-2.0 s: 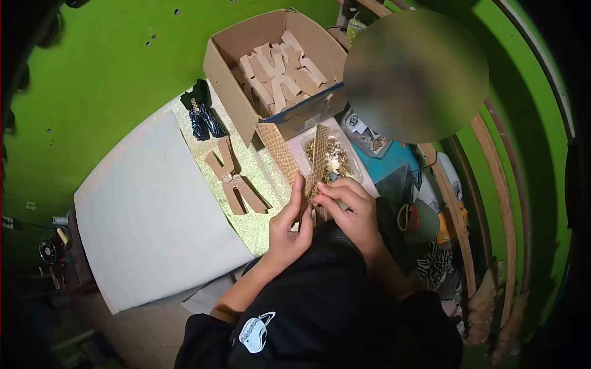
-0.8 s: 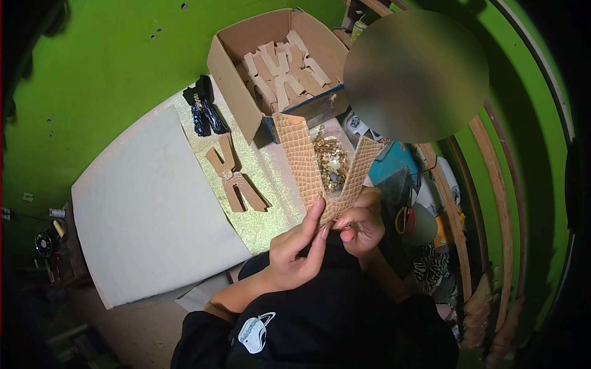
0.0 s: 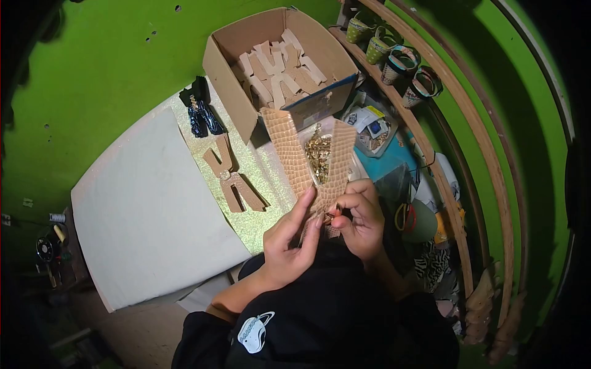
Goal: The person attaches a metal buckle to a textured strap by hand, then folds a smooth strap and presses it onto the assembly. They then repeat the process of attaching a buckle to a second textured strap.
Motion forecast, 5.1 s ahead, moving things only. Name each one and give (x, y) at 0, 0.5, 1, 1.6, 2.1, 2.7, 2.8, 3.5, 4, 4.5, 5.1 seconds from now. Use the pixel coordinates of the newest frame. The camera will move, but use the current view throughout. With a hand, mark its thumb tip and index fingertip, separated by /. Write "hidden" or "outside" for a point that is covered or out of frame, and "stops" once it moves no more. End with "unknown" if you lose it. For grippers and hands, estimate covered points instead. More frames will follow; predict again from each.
tan textured H-shaped strap: (322, 211) (314, 199) (316, 201) (321, 212) (318, 208) stops
small gold metal buckle: (333, 213) (333, 204) (325, 203) (331, 217) (331, 212) (326, 211) (332, 210) (330, 216) (330, 216) (327, 213) (325, 217)
right hand: (324, 227)/(334, 208) (326, 215)/(334, 199) (320, 216)/(329, 198) (327, 228)/(335, 209) (326, 224)/(333, 207) (320, 221)/(330, 205) (321, 222)/(328, 206) (322, 231)/(325, 212) (318, 233)/(331, 207) (318, 225)/(334, 209) (312, 225)/(333, 220)

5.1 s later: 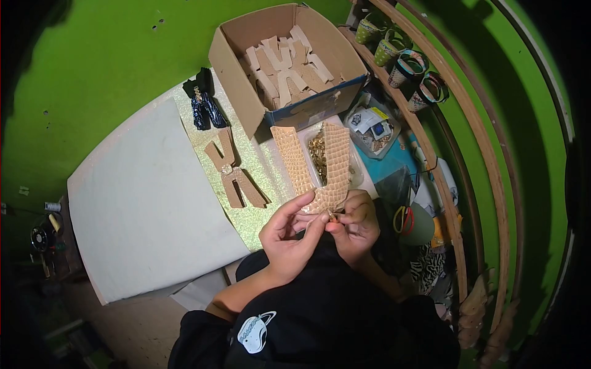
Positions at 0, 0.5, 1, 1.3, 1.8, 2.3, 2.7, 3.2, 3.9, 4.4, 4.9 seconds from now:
tan textured H-shaped strap: (325, 210) (328, 215) (331, 216) (330, 213) (334, 211) (326, 214) (323, 221) (331, 231) (333, 242) (329, 231) (330, 232)
left hand: (322, 218)/(306, 191) (324, 223)/(312, 197) (322, 225)/(317, 205) (324, 224)/(324, 206) (325, 227)/(327, 208) (325, 240)/(320, 211) (315, 224)/(314, 198) (322, 233)/(328, 225) (328, 250)/(328, 240) (322, 244)/(326, 241) (324, 242)/(327, 241)
right hand: (320, 226)/(341, 221) (326, 224)/(347, 224) (326, 227)/(347, 223) (329, 226)/(346, 219) (331, 225)/(347, 212) (326, 245)/(336, 212) (323, 229)/(331, 218) (329, 239)/(334, 236) (330, 251)/(339, 251) (329, 238)/(330, 219) (336, 235)/(329, 224)

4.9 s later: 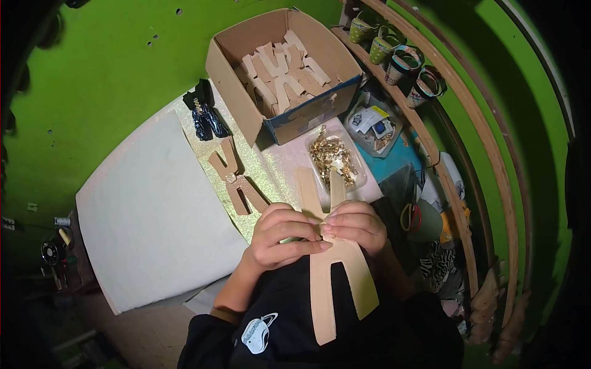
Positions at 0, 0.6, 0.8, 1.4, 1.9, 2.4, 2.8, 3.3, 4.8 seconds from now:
tan textured H-shaped strap: (328, 235) (326, 229) (328, 229) (332, 230) (333, 231) (331, 228) (334, 227) (328, 229) (323, 211)
left hand: (322, 245)/(324, 244) (309, 243)/(327, 236) (317, 245)/(332, 235) (330, 254)/(334, 246) (328, 247)/(338, 248) (330, 245)/(340, 240) (330, 248)/(339, 241) (319, 245)/(332, 237) (315, 220)/(324, 226)
right hand: (334, 238)/(326, 228) (333, 228)/(327, 220) (336, 228)/(330, 219) (342, 237)/(347, 232) (331, 243)/(342, 230) (329, 236)/(340, 225) (334, 242)/(343, 230) (338, 232)/(334, 220) (326, 214)/(319, 193)

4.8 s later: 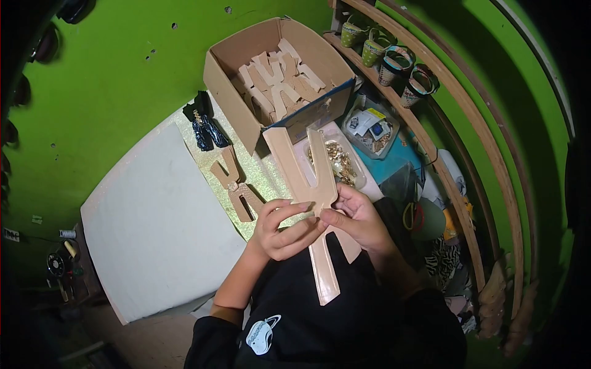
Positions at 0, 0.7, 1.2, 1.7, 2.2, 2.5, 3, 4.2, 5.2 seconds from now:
tan textured H-shaped strap: (321, 212) (321, 215) (320, 213) (309, 199) (272, 195) (265, 198) (254, 202) (231, 191) (233, 185)
small gold metal buckle: hidden hidden hidden hidden (271, 193) (265, 197) (253, 199) (231, 189) (233, 184)
left hand: (315, 221)/(323, 227) (308, 212)/(314, 208) (307, 209)/(311, 211) (297, 209)/(300, 201) (271, 202)/(270, 196) (266, 208)/(266, 201) (255, 208)/(256, 202) (226, 199)/(227, 195) (223, 192)/(217, 188)
right hand: (324, 214)/(316, 195) (327, 216)/(315, 196) (322, 214)/(313, 198) (320, 197)/(307, 195) (282, 205)/(276, 196) (274, 205)/(270, 198) (261, 206)/(256, 194) (212, 177)/(200, 166) (241, 191)/(236, 176)

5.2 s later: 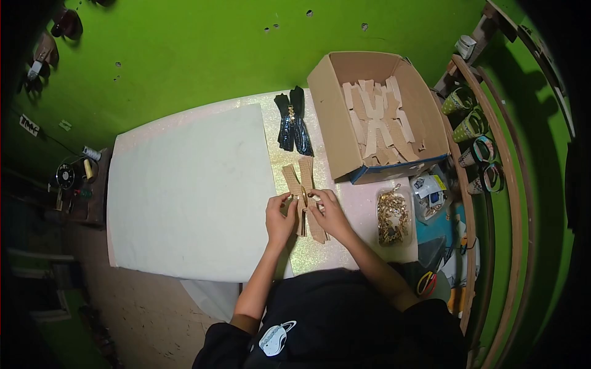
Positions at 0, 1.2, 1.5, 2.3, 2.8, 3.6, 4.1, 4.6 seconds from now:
tan textured H-shaped strap: hidden (401, 125) (403, 126) (413, 151) (407, 200) (379, 232) stops
left hand: (295, 202)/(290, 195) (389, 136)/(386, 122) (390, 131)/(388, 119) (409, 145)/(409, 144) (403, 197)/(402, 197) (376, 234)/(377, 235) (372, 234)/(373, 231) (372, 236)/(374, 228)
right hand: (312, 209)/(314, 193) (406, 153)/(410, 150) (415, 142)/(414, 140) (416, 192)/(416, 184) (413, 211)/(413, 204) (422, 236)/(421, 231) (409, 228)/(409, 223) (397, 230)/(398, 225)

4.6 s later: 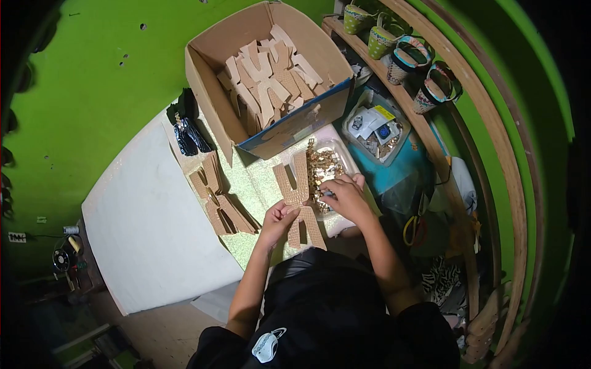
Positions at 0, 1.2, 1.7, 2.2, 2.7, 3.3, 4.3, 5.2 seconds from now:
tan textured H-shaped strap: (300, 205) (301, 204) (301, 206) (301, 204) (302, 206) (309, 201) (311, 197) (319, 206)
square pale metal buckle: hidden hidden hidden hidden (325, 186) (315, 202) (324, 200) (329, 211)
left hand: (298, 211)/(299, 201) (300, 211)/(302, 200) (300, 211)/(302, 200) (300, 212)/(302, 200) (301, 212)/(303, 202) (307, 215)/(312, 209) (308, 212)/(315, 206) (317, 223)/(325, 201)
right hand: (327, 194)/(326, 188) (331, 196)/(331, 184) (329, 204)/(328, 198) (326, 203)/(323, 196) (330, 185)/(327, 178) (320, 215)/(319, 195) (331, 206)/(327, 190) (336, 211)/(333, 199)

